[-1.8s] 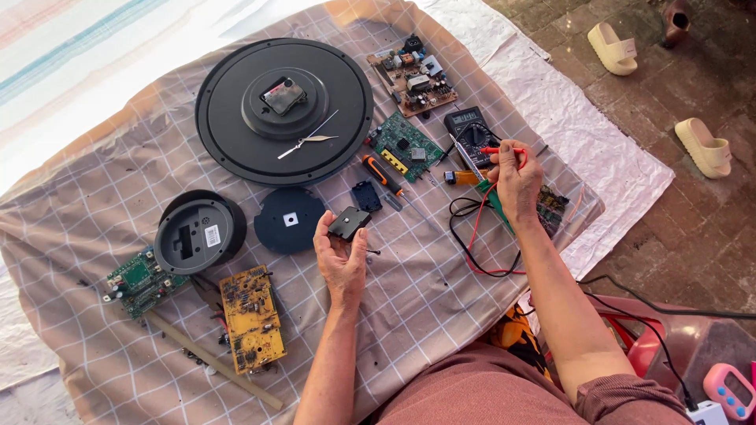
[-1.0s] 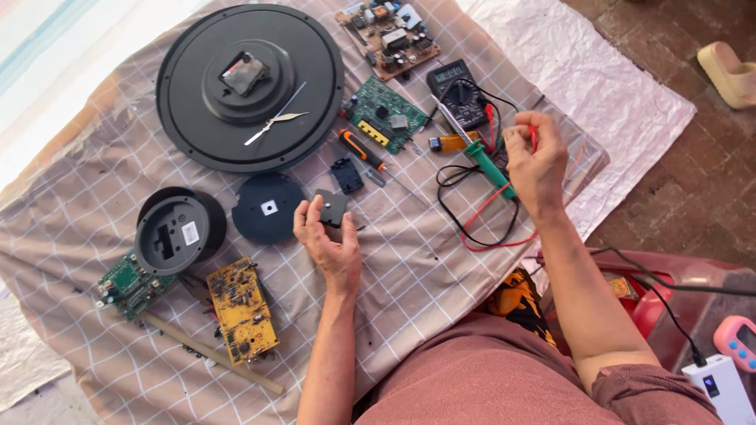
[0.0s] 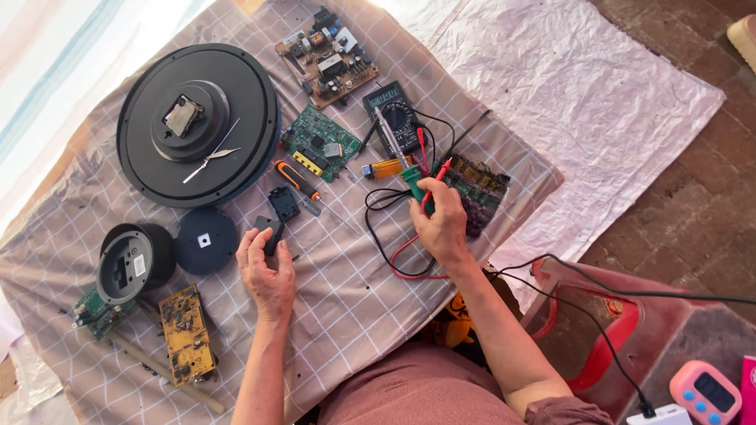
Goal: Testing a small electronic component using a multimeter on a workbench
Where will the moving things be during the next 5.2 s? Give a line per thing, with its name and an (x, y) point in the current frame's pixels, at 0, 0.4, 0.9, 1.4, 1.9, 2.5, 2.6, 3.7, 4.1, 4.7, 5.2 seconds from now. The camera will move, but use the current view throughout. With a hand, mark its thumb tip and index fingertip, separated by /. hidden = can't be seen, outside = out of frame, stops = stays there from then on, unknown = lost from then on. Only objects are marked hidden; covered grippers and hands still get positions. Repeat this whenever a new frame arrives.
red multimeter probe: (438, 178) (444, 177) (465, 178) (439, 177) (348, 207) (275, 201) (275, 200) (269, 209) (270, 212) (271, 210) (261, 218)
black multimeter probe: (369, 136) (369, 136) (367, 121) (194, 239) (222, 260) (226, 256) (228, 254) (237, 251) (237, 252) (235, 253) (231, 255)
soldering iron with green handle: (412, 177) (420, 169) (446, 163) (412, 169) (400, 175) stops
left hand: (281, 242)/(268, 232) (341, 165)/(341, 160) (369, 128)/(364, 123) (192, 248)/(181, 248) (202, 272)/(207, 263) (201, 263)/(215, 256) (205, 260)/(216, 255) (218, 257)/(226, 252) (218, 257)/(224, 252) (215, 260)/(222, 253) (211, 261)/(220, 254)
right hand: (413, 203)/(419, 186) (419, 194)/(431, 179) (439, 184)/(457, 175) (412, 194)/(424, 180) (349, 215)/(348, 207) (281, 175)/(279, 190) (282, 171)/(281, 187) (268, 188)/(273, 198) (268, 190)/(274, 201) (274, 185)/(278, 197) (263, 201)/(266, 206)

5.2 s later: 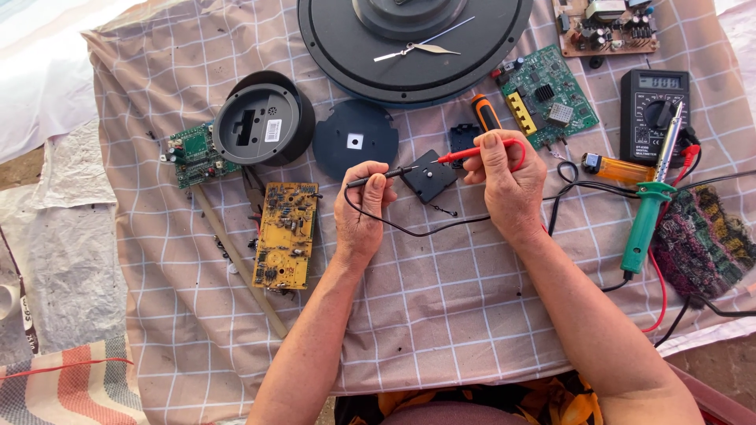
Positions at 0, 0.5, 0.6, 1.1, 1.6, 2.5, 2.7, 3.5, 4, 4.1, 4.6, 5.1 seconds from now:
red multimeter probe: (465, 153) (463, 154) (466, 155) (445, 188) (469, 176) (494, 156) (469, 171) (458, 172) (468, 169) (467, 170) (467, 170) (459, 175)
black multimeter probe: (378, 176) (382, 176) (377, 177) (365, 183) (369, 183) (380, 188) (384, 188) (391, 190) (395, 195) (395, 194) (389, 197) (395, 200)
left hand: (377, 173)/(383, 170) (382, 175)/(386, 171) (377, 175)/(383, 171) (352, 183)/(369, 177) (352, 185)/(370, 179) (375, 184)/(387, 181) (380, 185)/(390, 182) (391, 186)/(398, 184) (393, 192)/(401, 190) (397, 193)/(403, 191) (389, 192)/(399, 190) (398, 195)/(407, 196)
right hand: (489, 134)/(478, 143) (487, 134)/(476, 145) (493, 133)/(481, 145) (411, 211)/(430, 169) (454, 174)/(454, 158) (535, 123)/(499, 138) (500, 136)/(481, 153) (483, 144)/(471, 155) (496, 140)/(483, 153) (491, 142)/(481, 155) (497, 143)/(483, 154) (479, 148)/(471, 158)

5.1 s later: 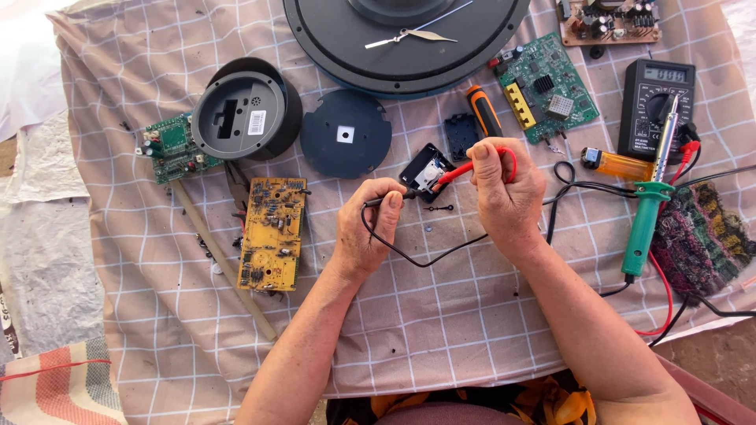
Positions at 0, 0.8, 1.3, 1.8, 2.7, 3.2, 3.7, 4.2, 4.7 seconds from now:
red multimeter probe: (459, 170) (451, 173) (450, 173) (451, 173) (486, 154) (482, 160) (468, 168) stops
right hand: (482, 142)/(472, 152) (471, 146)/(464, 154) (468, 147)/(464, 155) (471, 147)/(467, 155) (515, 123)/(505, 135) (509, 125)/(498, 142) (489, 137)/(480, 148) (487, 140)/(480, 150) (480, 140)/(478, 151)

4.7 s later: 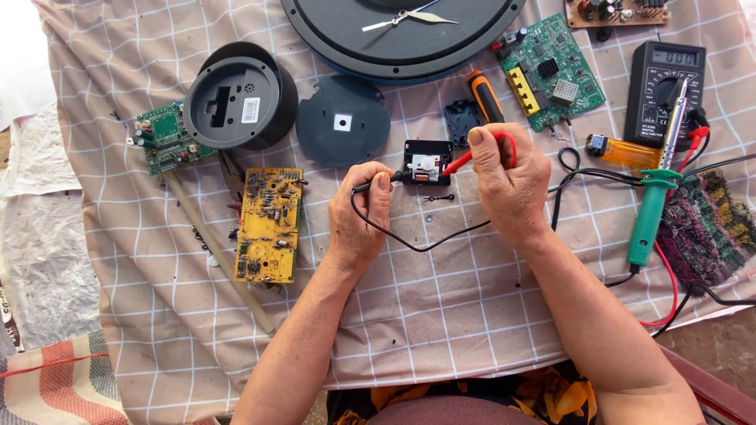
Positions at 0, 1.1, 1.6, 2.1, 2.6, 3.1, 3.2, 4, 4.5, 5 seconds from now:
right hand: (479, 129)/(477, 141) (490, 126)/(484, 138) (492, 124)/(485, 131) (488, 125)/(484, 131) (487, 125)/(479, 135) (496, 130)/(484, 140) (494, 131)/(484, 142) (496, 122)/(487, 136) (486, 128)/(483, 138) (479, 136)/(474, 143)

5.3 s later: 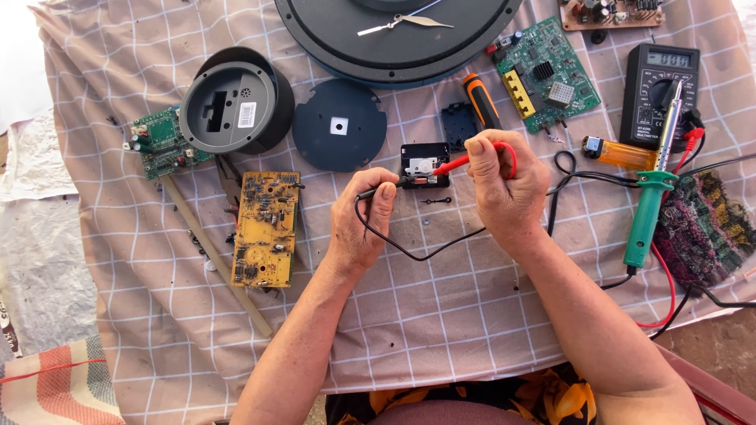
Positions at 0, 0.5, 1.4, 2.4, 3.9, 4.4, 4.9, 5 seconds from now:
red multimeter probe: (455, 163) (450, 165) (464, 160) (461, 162) (464, 154) (463, 154) (457, 167) (444, 176)
right hand: (477, 137)/(474, 144) (470, 142)/(467, 147) (487, 132)/(481, 144) (480, 132)/(479, 143) (487, 128)/(484, 136) (485, 127)/(485, 133) (481, 144)/(474, 150) (464, 153)/(461, 157)

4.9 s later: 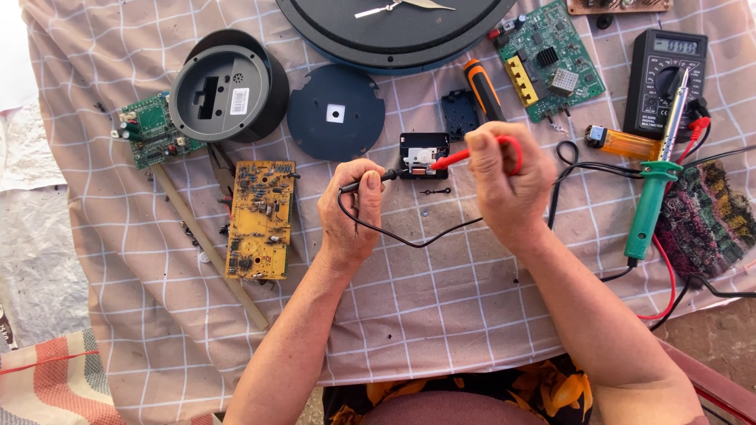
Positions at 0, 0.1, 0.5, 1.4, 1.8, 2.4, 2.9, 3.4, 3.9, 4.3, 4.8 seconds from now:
red multimeter probe: (456, 157) (443, 166) (442, 166) (451, 155) (443, 166) (453, 153) (452, 153) (452, 154) (453, 156) (448, 158) (466, 146)
right hand: (481, 133)/(474, 139) (464, 142)/(461, 146) (462, 142)/(457, 148) (475, 133)/(470, 138) (463, 143)/(461, 147) (477, 129)/(473, 135) (474, 127)/(472, 132) (471, 129)/(471, 133) (477, 132)/(474, 138) (471, 133)/(469, 138) (495, 121)/(487, 128)

